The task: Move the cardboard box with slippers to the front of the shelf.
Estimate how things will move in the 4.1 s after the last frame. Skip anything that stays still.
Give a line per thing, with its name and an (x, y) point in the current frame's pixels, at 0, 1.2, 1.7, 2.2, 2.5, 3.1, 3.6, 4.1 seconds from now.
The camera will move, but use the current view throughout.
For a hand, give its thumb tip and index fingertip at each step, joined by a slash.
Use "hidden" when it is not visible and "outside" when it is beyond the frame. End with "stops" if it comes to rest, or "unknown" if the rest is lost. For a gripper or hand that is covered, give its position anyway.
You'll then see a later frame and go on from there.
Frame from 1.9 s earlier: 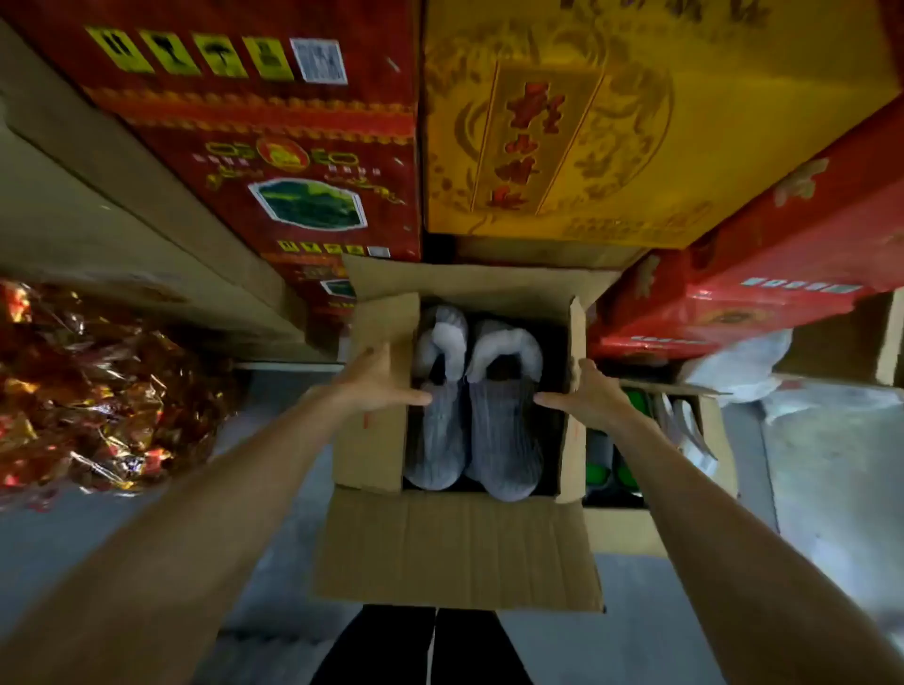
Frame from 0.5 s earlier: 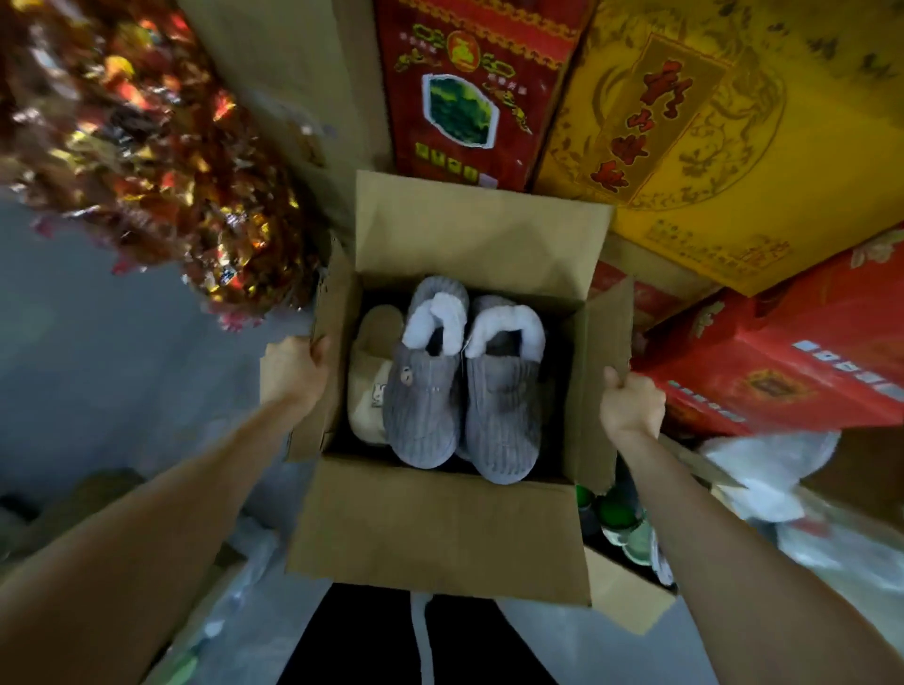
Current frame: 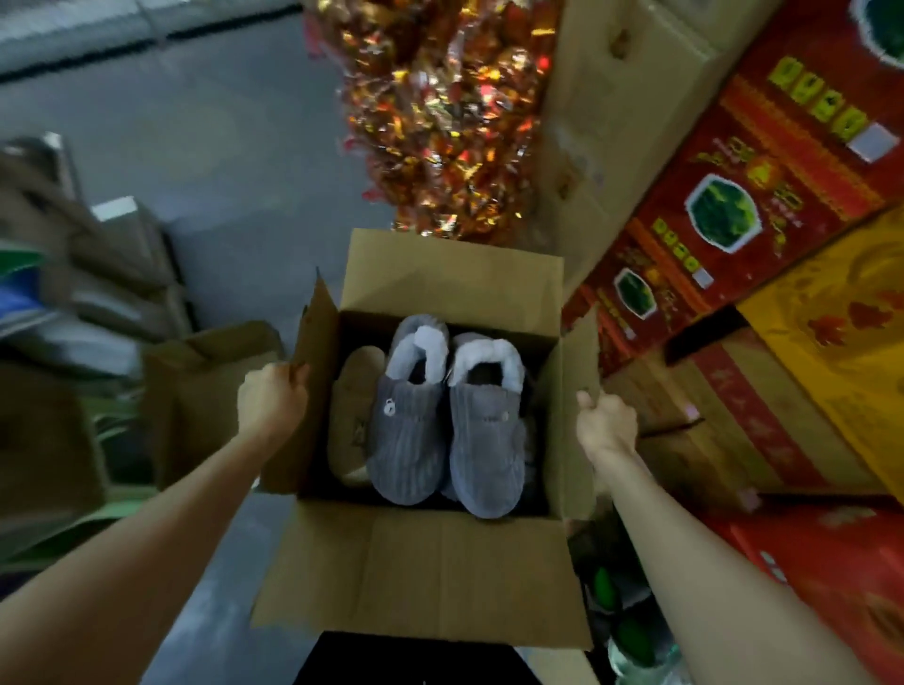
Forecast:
cardboard box of gray fuzzy slippers: (438, 424) (162, 48) outside outside outside outside outside outside
left hand: (302, 364)/(300, 393) (6, 31)/(19, 64) outside outside outside outside outside outside
right hand: (588, 388)/(589, 407) outside outside outside outside outside outside outside

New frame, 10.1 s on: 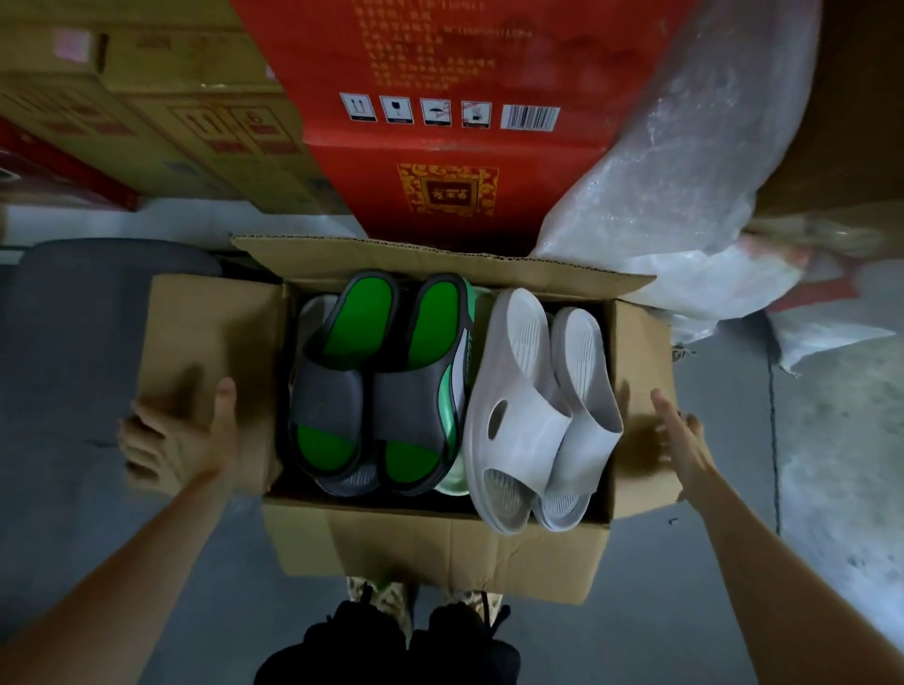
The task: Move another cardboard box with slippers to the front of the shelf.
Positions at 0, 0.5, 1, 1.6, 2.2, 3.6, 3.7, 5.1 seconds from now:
cardboard box of rubber slide slippers: (445, 410) (445, 402) (438, 413) (308, 578) hidden hidden hidden hidden
white slide slipper: (514, 410) (515, 406) (507, 421) outside hidden hidden hidden hidden
white slide slipper: (579, 419) (582, 418) (571, 437) outside hidden hidden hidden hidden
black and green slipper: (340, 374) (334, 376) (321, 390) outside hidden hidden hidden hidden
black and green slipper: (422, 386) (417, 383) (411, 393) outside hidden hidden hidden hidden
left hand: (225, 380)/(143, 399) (232, 386)/(174, 401) (197, 383)/(207, 426) outside unknown
right hand: (652, 383)/(676, 409) (662, 392)/(694, 410) (658, 388)/(653, 435) outside unknown

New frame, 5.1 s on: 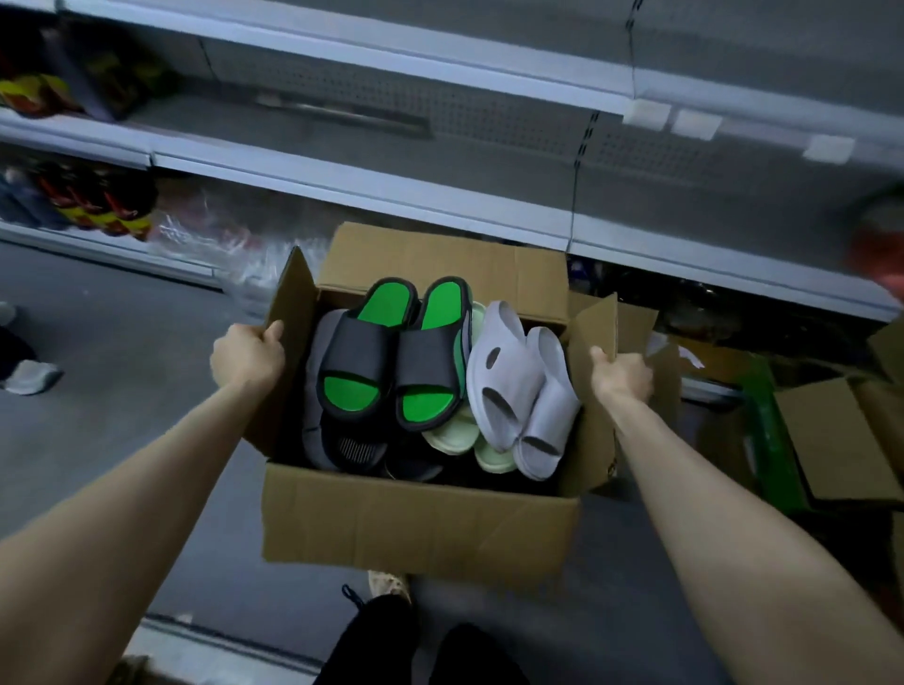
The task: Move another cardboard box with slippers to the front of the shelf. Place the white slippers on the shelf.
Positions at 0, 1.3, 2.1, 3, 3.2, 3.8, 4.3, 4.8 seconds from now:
cardboard box of rubber slide slippers: (435, 395) (418, 350) (420, 362) stops
white slide slipper: (503, 374) (444, 318) (445, 334) (446, 335) (446, 335) (446, 335) (452, 328) (491, 228)
white slide slipper: (548, 403) (470, 341) (468, 355) (468, 346) (468, 346) (468, 346) (474, 346) (551, 253)
black and green slipper: (364, 352) (385, 308) (388, 324) stops
black and green slipper: (432, 354) (416, 315) (416, 331) stops
left hand: (274, 318)/(268, 347) (350, 285)/(345, 298) (355, 304)/(350, 315) (389, 296)/(388, 292) (421, 288)/(419, 282) (458, 337)/(459, 332) (461, 331)/(458, 332) (511, 218)/(497, 225)
right hand: (599, 342)/(608, 360) (490, 316)/(491, 331) (488, 333)/(487, 347) (484, 320)/(495, 322) (484, 307)/(492, 306) (471, 350)/(475, 347) (473, 342)/(472, 341) (544, 236)/(543, 238)

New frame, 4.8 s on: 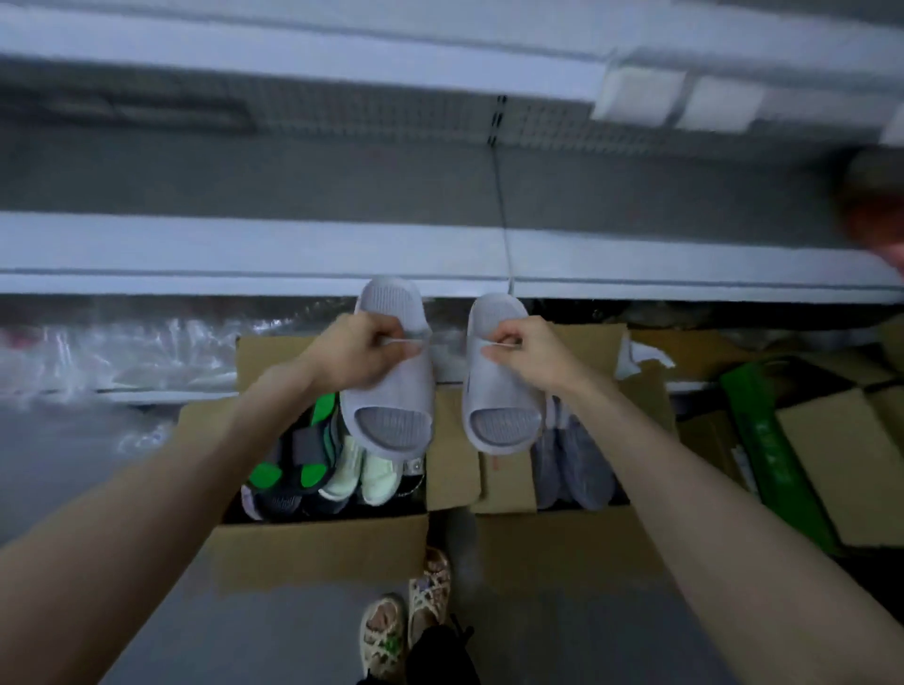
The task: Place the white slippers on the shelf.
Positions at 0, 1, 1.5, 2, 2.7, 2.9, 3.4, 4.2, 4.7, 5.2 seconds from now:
white slide slipper: (388, 370) hidden hidden outside outside outside outside outside stops
white slide slipper: (501, 376) hidden hidden outside outside outside outside outside stops

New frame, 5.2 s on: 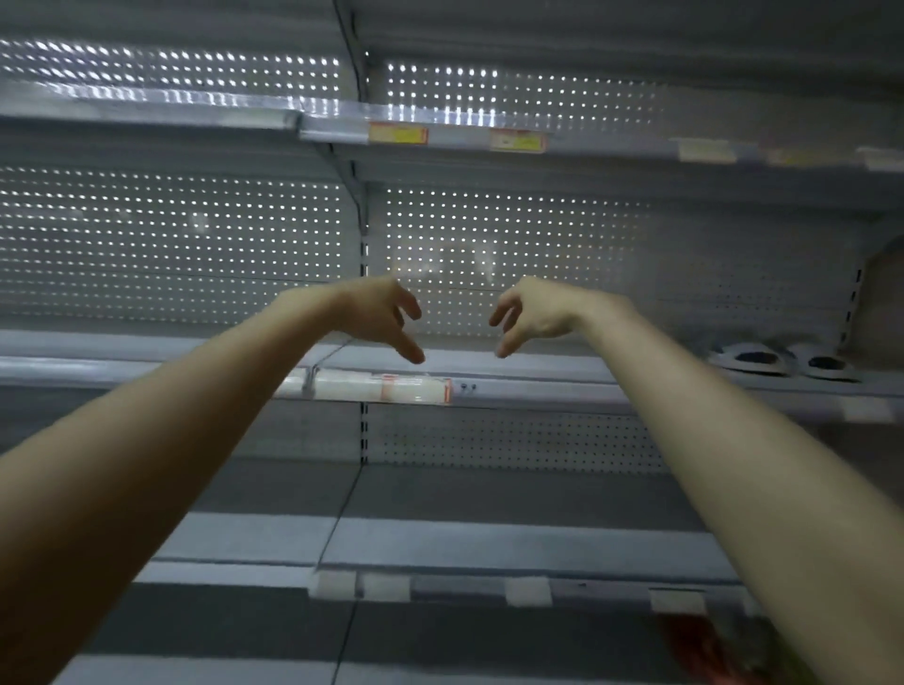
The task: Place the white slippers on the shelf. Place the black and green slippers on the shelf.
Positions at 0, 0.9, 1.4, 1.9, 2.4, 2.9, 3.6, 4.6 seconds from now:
black and green slipper: hidden outside outside outside outside outside (360, 653) (648, 356)
black and green slipper: hidden outside outside outside outside outside (508, 680) (726, 356)
left hand: (423, 359)/(420, 320) outside outside outside outside outside (378, 634)/(383, 604) (667, 329)/(659, 318)
right hand: (495, 354)/(488, 326) outside/(131, 669) outside outside outside outside (491, 651)/(502, 630) (723, 332)/(719, 323)

